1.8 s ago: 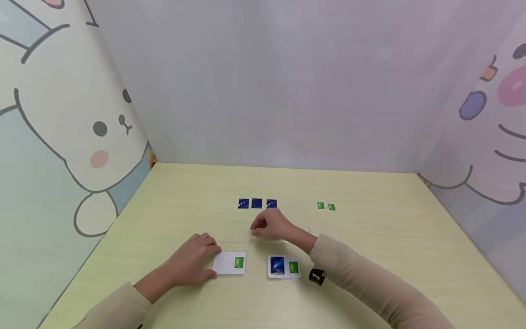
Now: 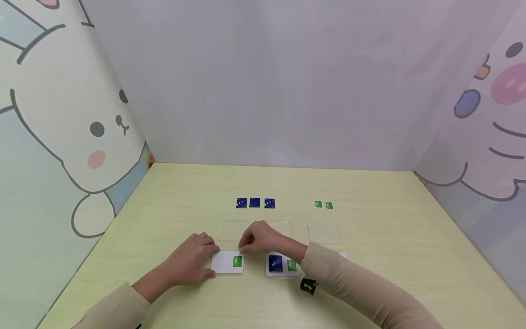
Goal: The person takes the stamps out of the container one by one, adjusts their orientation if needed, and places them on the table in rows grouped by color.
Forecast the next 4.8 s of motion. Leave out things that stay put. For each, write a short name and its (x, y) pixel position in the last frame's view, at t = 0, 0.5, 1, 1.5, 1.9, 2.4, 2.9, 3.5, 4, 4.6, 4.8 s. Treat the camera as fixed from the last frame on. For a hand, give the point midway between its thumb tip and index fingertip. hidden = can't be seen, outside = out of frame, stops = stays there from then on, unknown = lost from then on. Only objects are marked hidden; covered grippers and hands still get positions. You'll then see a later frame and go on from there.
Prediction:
right hand: (239, 255) (237, 257) (235, 259) (233, 260) (233, 264) (234, 263) (234, 261) (234, 260) (233, 256) stops

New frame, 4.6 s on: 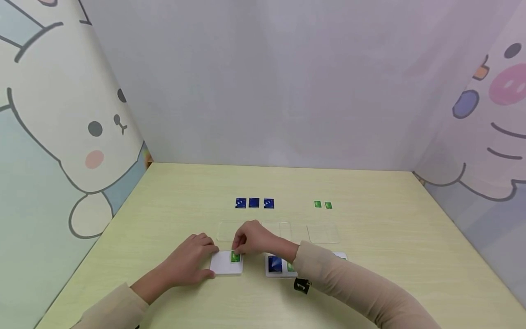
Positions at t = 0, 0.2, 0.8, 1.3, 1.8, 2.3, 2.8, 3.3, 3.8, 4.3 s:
green stamp with white border: (236, 257) (237, 257) (241, 253) (245, 251) (249, 246) (255, 242) (261, 238) (270, 235) (275, 233) (277, 232)
right hand: (233, 256) (234, 256) (239, 253) (243, 250) (248, 244) (253, 240) (260, 237) (269, 234) (274, 231) (277, 229)

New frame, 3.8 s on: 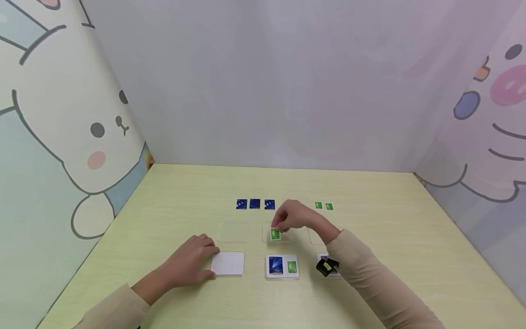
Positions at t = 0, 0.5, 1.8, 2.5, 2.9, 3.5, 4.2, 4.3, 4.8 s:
green stamp with white border: (275, 234) (277, 232) (287, 228) (290, 226) (292, 225) (295, 219) (297, 215) stops
right hand: (275, 232) (278, 230) (288, 226) (291, 224) (294, 222) (296, 216) (299, 212) stops

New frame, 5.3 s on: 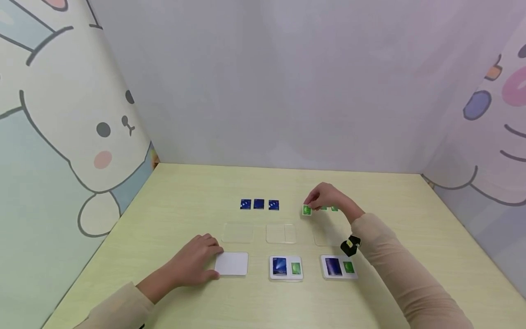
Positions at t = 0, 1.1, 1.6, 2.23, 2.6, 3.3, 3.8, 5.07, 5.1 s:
right hand: (309, 208) (311, 206) (313, 207) (315, 205) (315, 205) (316, 203) (318, 202) (324, 216) (323, 216)

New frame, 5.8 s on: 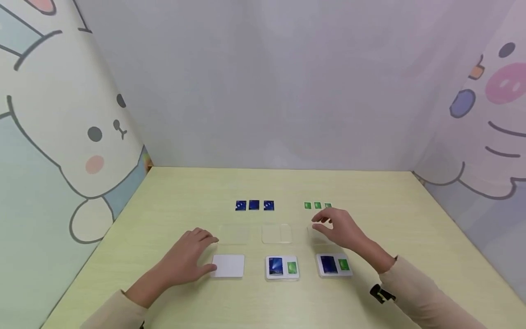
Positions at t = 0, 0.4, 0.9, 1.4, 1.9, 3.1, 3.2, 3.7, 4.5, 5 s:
left hand: (215, 258) (219, 254) (229, 249) (239, 247) (247, 247) (265, 253) (266, 253) (271, 257) (274, 266) (275, 271)
right hand: (315, 228) (312, 235) (309, 239) (308, 243) (306, 248) (298, 259) (298, 260) (294, 267) (292, 271) (291, 272)

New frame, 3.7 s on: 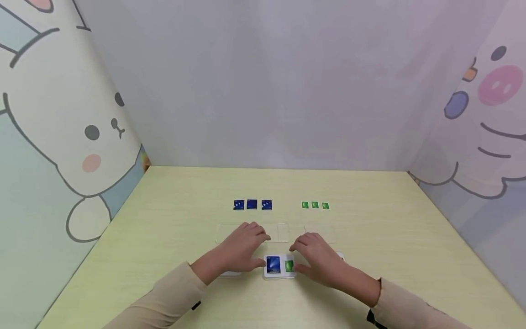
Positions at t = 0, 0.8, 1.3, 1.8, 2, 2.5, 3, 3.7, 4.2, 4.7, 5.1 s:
left hand: (269, 255) (272, 264) (272, 269) (272, 271) (272, 271) (273, 272) (272, 272) (273, 271) (274, 270) stops

